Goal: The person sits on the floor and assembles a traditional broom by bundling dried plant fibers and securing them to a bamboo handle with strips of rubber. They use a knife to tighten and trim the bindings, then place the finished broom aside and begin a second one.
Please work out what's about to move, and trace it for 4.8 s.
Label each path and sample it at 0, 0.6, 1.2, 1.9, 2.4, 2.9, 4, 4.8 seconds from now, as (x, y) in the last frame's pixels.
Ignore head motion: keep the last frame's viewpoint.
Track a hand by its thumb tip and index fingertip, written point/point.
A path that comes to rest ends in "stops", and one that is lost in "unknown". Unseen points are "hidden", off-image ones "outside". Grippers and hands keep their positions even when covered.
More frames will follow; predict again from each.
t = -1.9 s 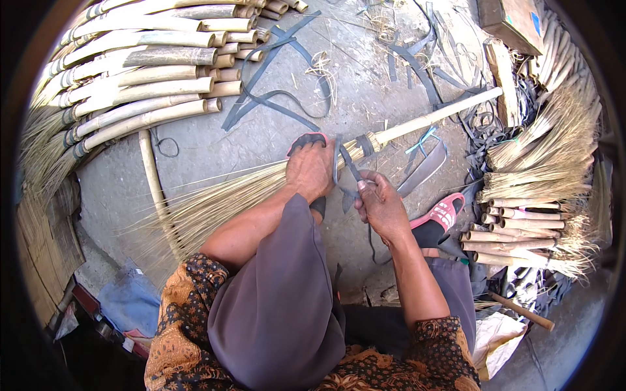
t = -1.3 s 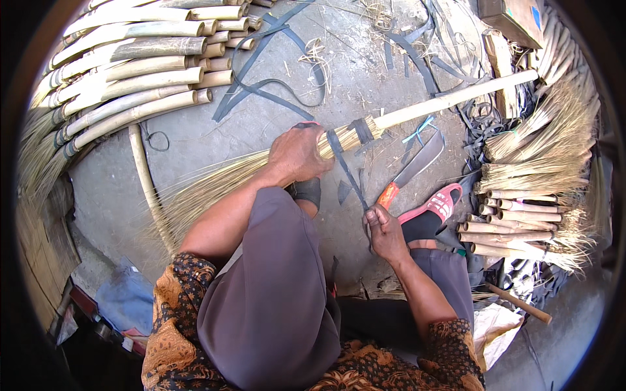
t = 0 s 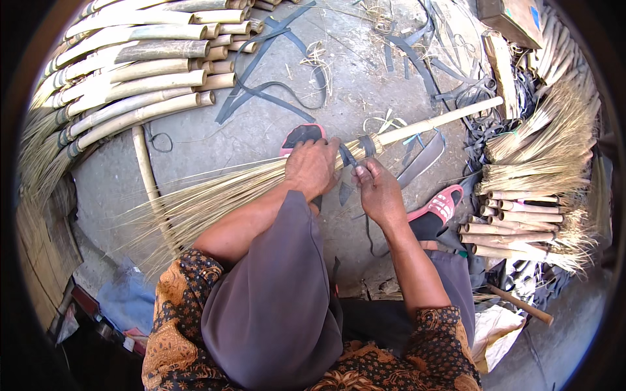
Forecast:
fiber broom with bamboo handle: (337, 156) (342, 170) (337, 157) (332, 144) (359, 151) (349, 148) (336, 146) (339, 144)
black rubber binding strip: (348, 158) (348, 171) (345, 160) (346, 160) (350, 177) (339, 150) stops
left hand: (332, 171)/(331, 148) (346, 185)/(333, 176) (338, 177)/(332, 142) (337, 153)/(321, 137) (349, 157)/(335, 156) (347, 164)/(334, 149) (346, 154)/(326, 138) (344, 156)/(328, 140)
right hand: (356, 164)/(355, 173) (355, 177)/(351, 176) (352, 162)/(349, 174) (354, 182)/(354, 202) (365, 216)/(370, 227) (362, 165)/(366, 155) (346, 162)/(349, 162) (346, 161)/(356, 153)

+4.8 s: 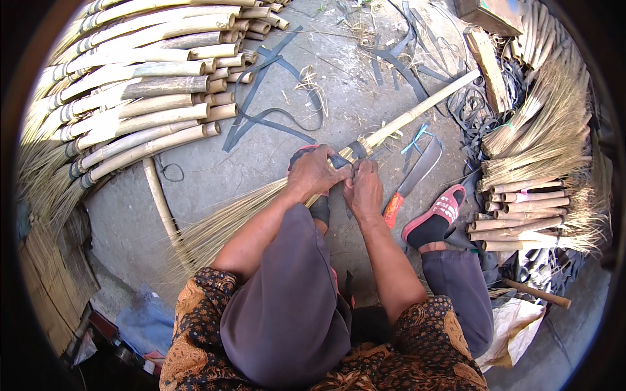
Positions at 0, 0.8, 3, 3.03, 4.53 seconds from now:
fiber broom with bamboo handle: (335, 162) (201, 163) outside stops
black rubber binding strip: (340, 161) (192, 193) hidden hidden hidden
left hand: (345, 172)/(330, 158) (183, 200)/(201, 163) (412, 337)/(445, 303) (412, 339)/(447, 303) (370, 308)/(376, 251)
right hand: (349, 176)/(356, 167) (435, 194)/(445, 180) (518, 239)/(519, 232) (513, 249)/(513, 243) (493, 154)/(501, 168)

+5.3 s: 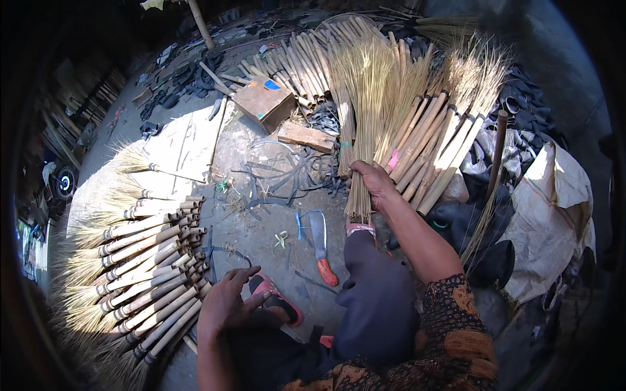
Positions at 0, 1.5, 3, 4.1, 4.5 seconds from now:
bundle of dried fibers: (367, 132) (368, 173) (304, 248) (283, 259) (257, 257)
bundle of dried fibers: hidden hidden (310, 229) (332, 229) (485, 223)
left hand: (267, 296)/(255, 270) (306, 280)/(298, 252) (323, 279)/(320, 272) (307, 269)/(307, 274) (278, 262)/(277, 271)
right hand: (349, 162)/(351, 168) (305, 217)/(309, 212) (313, 260)/(310, 261) (324, 257)/(323, 257) (476, 218)/(470, 216)

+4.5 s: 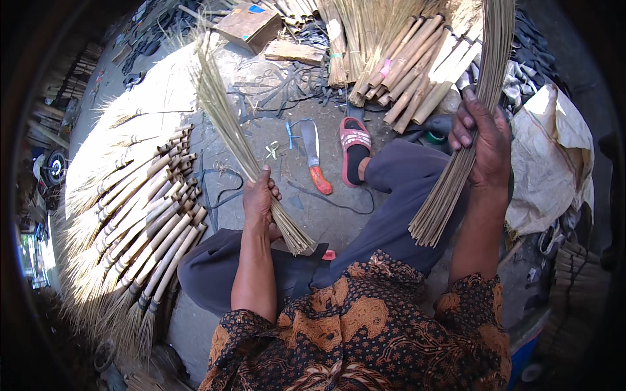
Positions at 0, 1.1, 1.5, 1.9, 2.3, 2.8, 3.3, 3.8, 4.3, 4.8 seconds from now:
bundle of dried fibers: (241, 147) (355, 84) (279, 133) (255, 131) (176, 157) (175, 150) (161, 164) (198, 125) (188, 121) (160, 147)
left hand: (267, 165)/(267, 175) (355, 177)/(344, 178) (318, 185)/(303, 165) (305, 181)/(296, 170) (224, 147)/(233, 160) (205, 143)/(214, 157) (200, 146)/(211, 158) (257, 143)/(265, 157) (267, 144)/(270, 156) (214, 137)/(228, 154)
right hand: (472, 98)/(467, 101) (321, 83)/(313, 84) (271, 187)/(273, 177) (256, 188)/(257, 167) (295, 209)/(296, 170) (301, 218)/(297, 197) (308, 146)/(277, 163) (287, 204)/(288, 189) (286, 199)/(293, 192) (291, 157)/(285, 153)

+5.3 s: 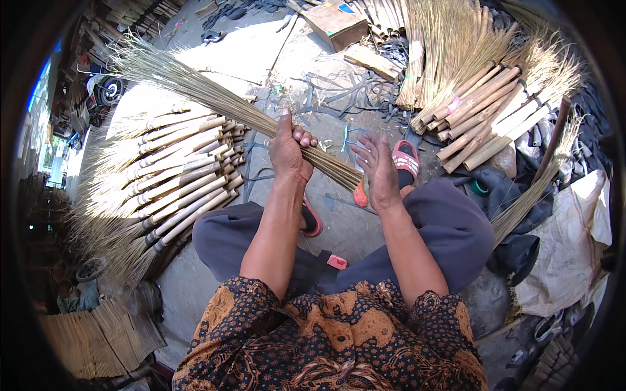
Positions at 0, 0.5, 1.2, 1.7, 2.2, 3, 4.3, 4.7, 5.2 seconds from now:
bundle of dried fibers: (245, 112) (308, 39) (484, 90) (497, 93) (369, 17) (278, 64) (232, 146) (231, 149) (238, 143)
bamboo handle with fiber tuft: hidden (493, 119) (493, 119) (491, 113) (402, 38) (224, 163) (221, 145) (217, 143) (224, 144)
left hand: (283, 109)/(290, 128) (384, 90)/(383, 114) (256, 125)/(261, 130) (279, 149)/(274, 140) (245, 106)/(251, 109) (217, 150)/(228, 147) (251, 142)/(249, 138) (250, 146)/(251, 143) (254, 142)/(257, 138)
right hand: (377, 137)/(363, 134) (363, 154)/(367, 137) (460, 147)/(465, 155) (472, 145)/(477, 153) (430, 124)/(435, 114) (324, 156)/(331, 148) (258, 159)/(258, 149) (259, 170)/(254, 158) (262, 166)/(257, 161)

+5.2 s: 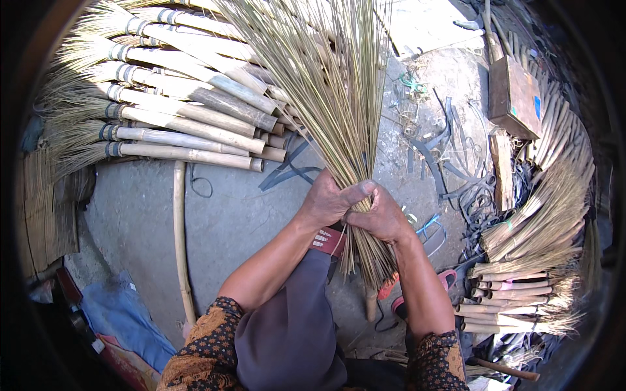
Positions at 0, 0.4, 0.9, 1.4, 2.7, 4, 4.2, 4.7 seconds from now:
bundle of dried fibers: (337, 137) (335, 127) (334, 124) (330, 124) (329, 127) (329, 133) (328, 132) (286, 124)
bamboo handle with fiber tuft: (363, 215) (363, 207) (360, 205) (358, 204) (358, 207) (357, 212) (357, 211) (347, 202)
left hand: (373, 186)/(367, 155) (373, 165)/(367, 147) (368, 164)/(363, 152) (368, 165)/(352, 145) (358, 165)/(351, 157) (360, 164)/(352, 156) (363, 166)/(354, 157) (327, 158)/(322, 134)
right hand: (345, 217)/(341, 191) (347, 206)/(349, 175) (340, 197)/(352, 178) (337, 198)/(344, 178) (332, 201)/(341, 181) (331, 206)/(338, 185) (336, 209)/(338, 187) (324, 202)/(329, 180)

